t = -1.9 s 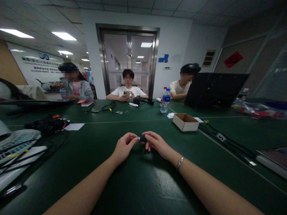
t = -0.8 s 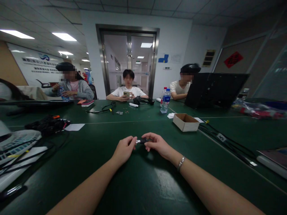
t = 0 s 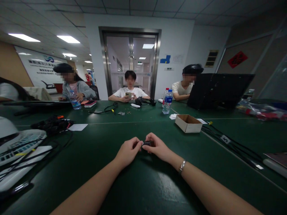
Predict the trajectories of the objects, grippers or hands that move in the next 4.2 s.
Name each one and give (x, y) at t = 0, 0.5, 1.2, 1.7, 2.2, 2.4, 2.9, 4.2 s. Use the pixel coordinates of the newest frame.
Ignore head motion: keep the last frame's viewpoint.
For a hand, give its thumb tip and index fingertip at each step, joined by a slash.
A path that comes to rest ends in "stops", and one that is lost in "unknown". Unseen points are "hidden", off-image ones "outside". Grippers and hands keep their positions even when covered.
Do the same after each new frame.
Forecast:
left hand: (142, 142)/(141, 148) (141, 141)/(139, 152) (141, 141)/(141, 143) (141, 141)/(138, 150) (142, 144)/(142, 144) (142, 146)/(142, 142) (141, 143)/(139, 135) (142, 143)/(142, 142)
right hand: (143, 147)/(145, 141) (143, 150)/(141, 147) (143, 148)/(141, 144) (143, 150)/(140, 147) (143, 148)/(141, 145) stops

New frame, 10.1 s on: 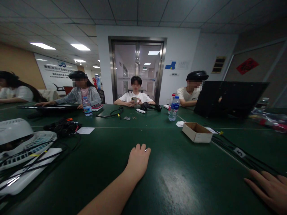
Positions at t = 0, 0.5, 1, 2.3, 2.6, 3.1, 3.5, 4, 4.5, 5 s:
left hand: (145, 156)/(151, 150) (148, 156)/(155, 151) (147, 147)/(147, 142) (145, 150)/(142, 145) (146, 151)/(143, 147) (145, 150)/(143, 147) (146, 150)/(144, 147) (145, 150)/(144, 146) (145, 151)/(144, 147) (144, 149)/(142, 144)

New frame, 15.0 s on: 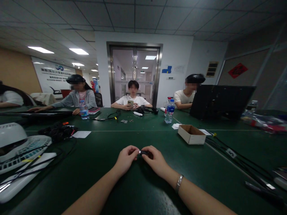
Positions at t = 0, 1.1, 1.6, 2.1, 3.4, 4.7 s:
black pen with silver band: (141, 152) (141, 152) (141, 151) (141, 153) (141, 152) (138, 140)
left hand: (140, 150)/(139, 151) (140, 150)/(139, 151) (139, 152)/(140, 149) (139, 150)/(139, 151) (140, 149)/(139, 152) (138, 139)/(137, 141)
right hand: (143, 155)/(141, 152) (143, 154)/(141, 151) (143, 154)/(141, 152) (143, 154)/(141, 151) (144, 155)/(141, 151) (140, 143)/(138, 140)

